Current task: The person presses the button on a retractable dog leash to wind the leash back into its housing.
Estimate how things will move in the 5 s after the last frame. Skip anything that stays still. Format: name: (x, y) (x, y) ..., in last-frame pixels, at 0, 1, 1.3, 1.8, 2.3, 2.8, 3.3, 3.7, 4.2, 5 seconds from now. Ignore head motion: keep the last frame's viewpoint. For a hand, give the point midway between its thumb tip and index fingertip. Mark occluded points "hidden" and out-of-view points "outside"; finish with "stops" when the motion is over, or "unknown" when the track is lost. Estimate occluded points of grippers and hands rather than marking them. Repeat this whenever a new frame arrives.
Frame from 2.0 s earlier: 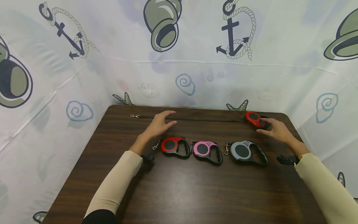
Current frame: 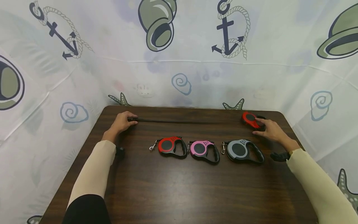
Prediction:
red retractable dog leash: (253, 120) (255, 123) (256, 123) (258, 123) (261, 123) (264, 126) (266, 126) (266, 125) (265, 124) (263, 124)
right hand: (249, 126) (252, 126) (252, 126) (255, 125) (256, 122) (258, 121) (262, 120) (264, 117) (263, 117) (260, 117)

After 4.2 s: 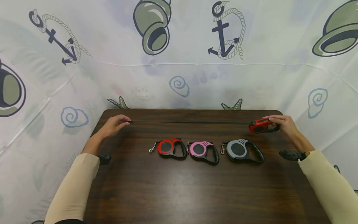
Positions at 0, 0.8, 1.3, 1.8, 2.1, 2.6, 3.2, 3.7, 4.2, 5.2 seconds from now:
red retractable dog leash: (262, 126) (260, 126) (258, 126) (253, 126) (249, 126) (245, 126) (240, 126) (236, 127) (231, 127) (221, 127)
left hand: (125, 122) (127, 122) (128, 122) (130, 123) (131, 123) (134, 123) (140, 123) (143, 124) (148, 123) (155, 124)
right hand: (261, 118) (258, 118) (255, 121) (251, 121) (247, 122) (242, 121) (238, 121) (234, 122) (229, 122) (218, 122)

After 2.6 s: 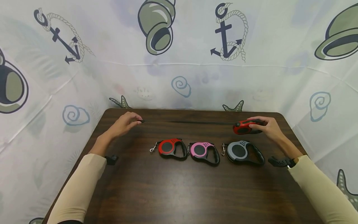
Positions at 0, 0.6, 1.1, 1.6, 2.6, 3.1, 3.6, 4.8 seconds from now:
red retractable dog leash: (246, 128) (242, 127) (238, 127) (232, 128) (222, 128) (218, 128) (214, 128) (207, 128)
left hand: (136, 122) (141, 123) (145, 123) (150, 123) (156, 124) (162, 125) (168, 126) (179, 127)
right hand: (244, 122) (240, 122) (236, 123) (230, 123) (220, 123) (216, 123) (211, 123) (205, 124)

